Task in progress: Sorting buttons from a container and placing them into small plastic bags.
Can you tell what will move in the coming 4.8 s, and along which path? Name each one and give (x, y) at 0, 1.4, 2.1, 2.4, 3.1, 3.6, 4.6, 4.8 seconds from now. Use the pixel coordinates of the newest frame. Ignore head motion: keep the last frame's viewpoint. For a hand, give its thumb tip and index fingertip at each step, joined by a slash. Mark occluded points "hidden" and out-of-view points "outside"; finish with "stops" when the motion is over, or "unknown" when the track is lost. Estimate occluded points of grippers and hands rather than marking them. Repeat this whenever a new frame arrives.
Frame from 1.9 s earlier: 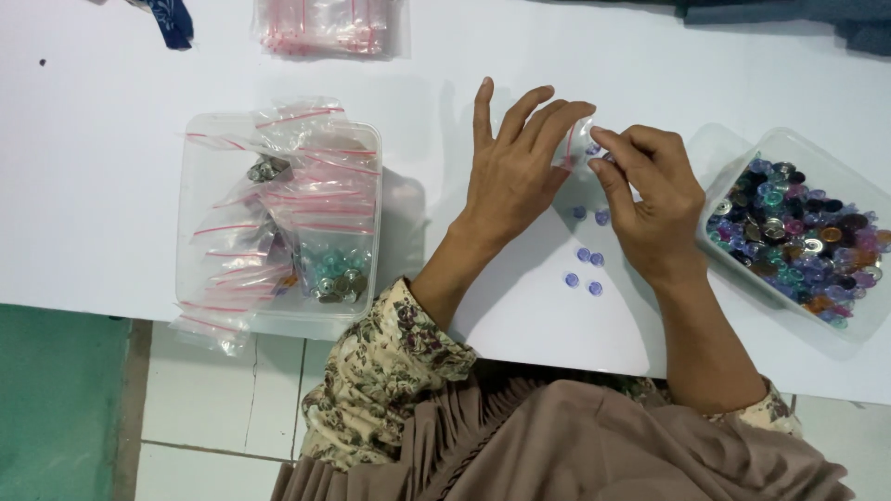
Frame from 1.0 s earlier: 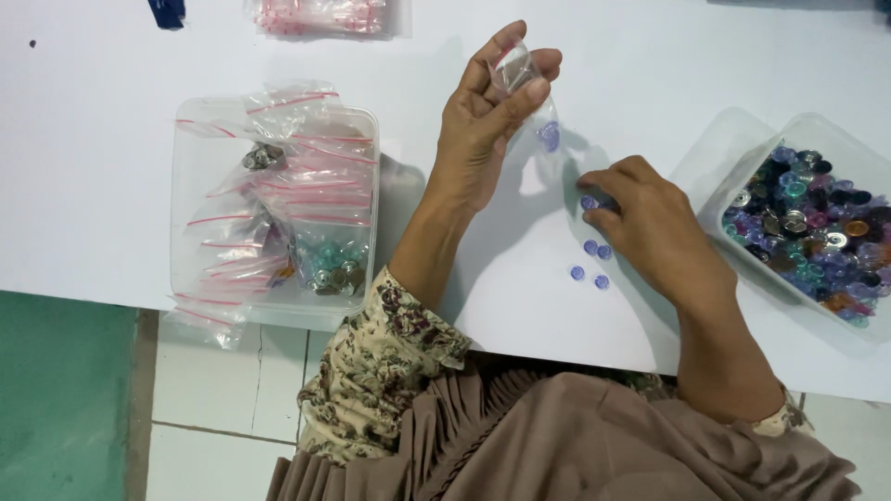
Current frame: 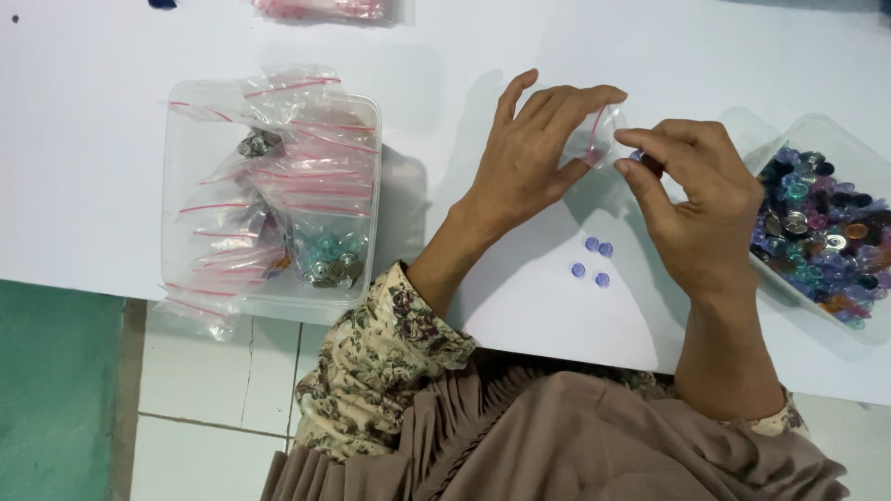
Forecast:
small clear zip bag: (599, 135) (595, 151) (597, 165) (576, 130) (567, 129) (597, 147) (587, 131) (598, 129)
purple button: (592, 244) (634, 193) (630, 173) hidden hidden hidden hidden hidden
purple button: (606, 249) (642, 194) (638, 173) hidden hidden hidden hidden hidden
purple button: (578, 270) (578, 270) (578, 270) (578, 270) (615, 215) (657, 154) hidden hidden
purple button: (601, 278) (601, 278) (601, 278) (601, 278) (634, 222) (671, 158) hidden hidden
left hand: (587, 152)/(614, 98) (603, 175)/(618, 119) (610, 186)/(626, 128) (606, 155)/(602, 86) (599, 147)/(595, 63) (618, 180)/(631, 104) (595, 94)/(617, 65) (596, 90)/(630, 81)
right hand: (621, 153)/(627, 131) (625, 203)/(626, 183) (625, 174)/(634, 149) (641, 172)/(645, 152) (542, 284)/(536, 270) (663, 164)/(656, 136) (622, 125)/(643, 69) (601, 126)/(611, 112)

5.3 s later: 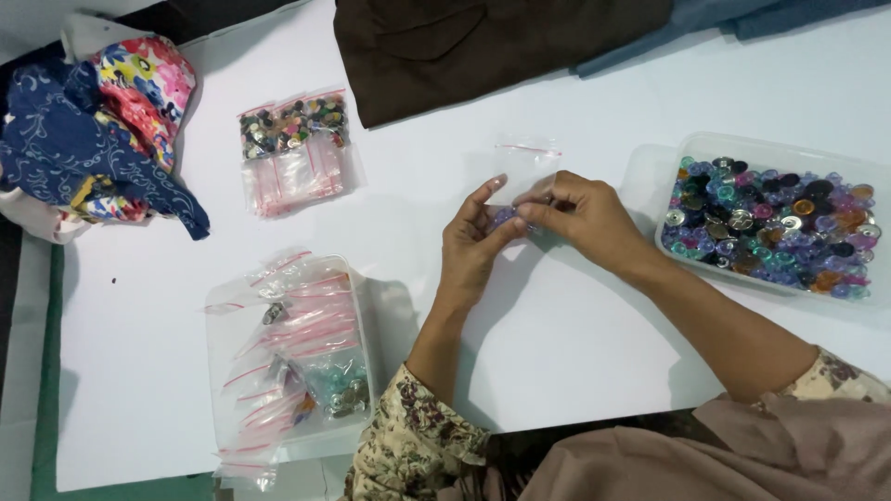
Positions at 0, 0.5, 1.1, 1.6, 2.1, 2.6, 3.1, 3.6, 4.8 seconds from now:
small clear zip bag: (522, 188) (510, 181) (535, 188) (518, 190) (505, 184) (497, 187) (513, 180) (536, 175) (509, 180)
left hand: (520, 221)/(499, 180) (506, 213)/(491, 181) (524, 224)/(505, 184) (516, 216)/(507, 194) (501, 211)/(498, 211) (509, 213)/(506, 214) (501, 209)/(505, 202) (507, 211)/(510, 208) (520, 218)/(513, 200)
right hand: (520, 211)/(526, 211) (524, 193)/(524, 199) (527, 197)/(542, 205) (526, 195)/(534, 199) (523, 208)/(527, 203) (514, 221)/(517, 212) (522, 202)/(519, 205) stops

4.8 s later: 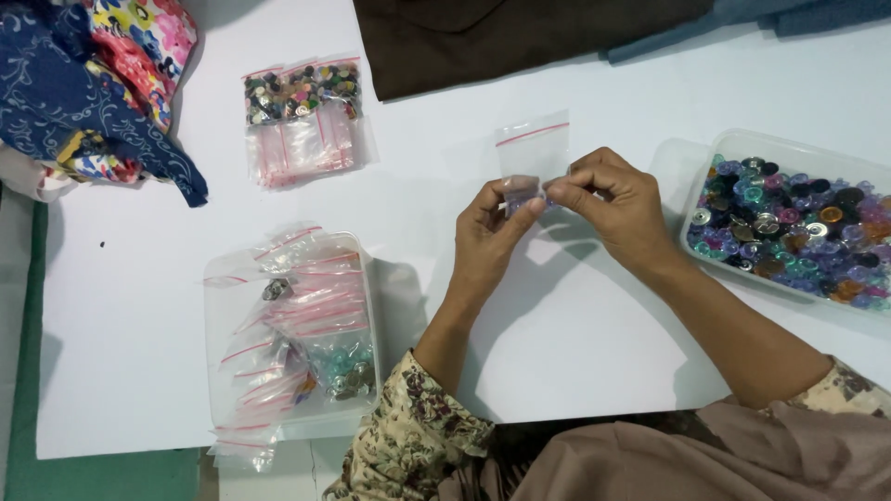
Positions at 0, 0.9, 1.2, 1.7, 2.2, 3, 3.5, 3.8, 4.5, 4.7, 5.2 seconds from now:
small clear zip bag: (533, 163) (545, 186) (553, 189) (565, 199) (545, 180) (526, 170) (539, 194) (539, 208) (543, 213) stops
left hand: (542, 203)/(535, 184) (549, 208)/(547, 203) (553, 211)/(551, 205) (568, 222)/(561, 221) (543, 204)/(541, 198) (539, 202)/(536, 193) (553, 211)/(539, 189) (531, 202)/(524, 197) (528, 203)/(524, 202) stops
right hand: (548, 190)/(552, 186) (570, 176)/(569, 172) (558, 188)/(560, 177) (552, 197)/(559, 180) (548, 194)/(550, 183) (555, 179)/(551, 177) (557, 190)/(558, 175) (548, 202)/(551, 177) (553, 203)/(557, 192) stops

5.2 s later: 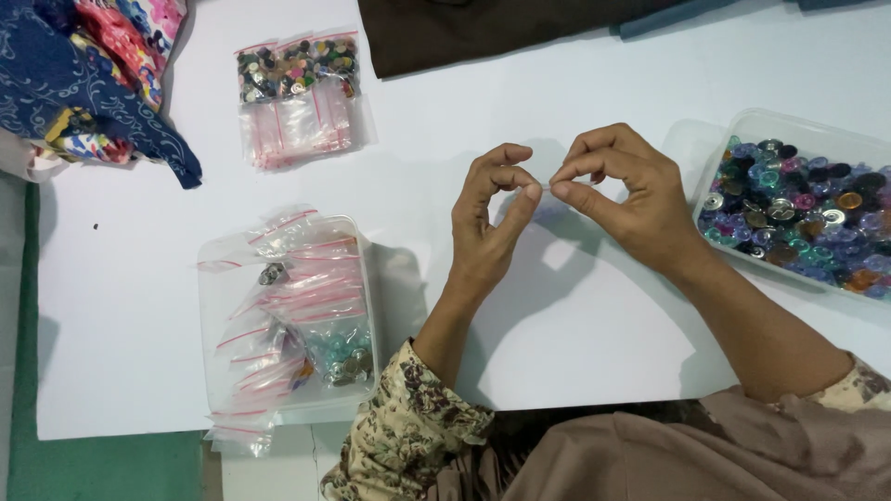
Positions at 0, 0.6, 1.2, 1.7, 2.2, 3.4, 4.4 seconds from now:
small clear zip bag: (548, 200) (552, 202) (531, 198) (520, 198) (519, 197) (510, 197) (222, 302)
left hand: (536, 190)/(532, 188) (523, 184)/(526, 184) (509, 176)/(511, 176) (497, 170)/(501, 172) (491, 170)/(493, 171) (499, 189)/(502, 180) (229, 279)/(219, 270)
right hand: (555, 189)/(558, 175) (523, 225)/(533, 204) (520, 222)/(528, 208) (519, 218)/(537, 211) (511, 219)/(522, 207) (527, 204)/(527, 200) (210, 290)/(212, 282)

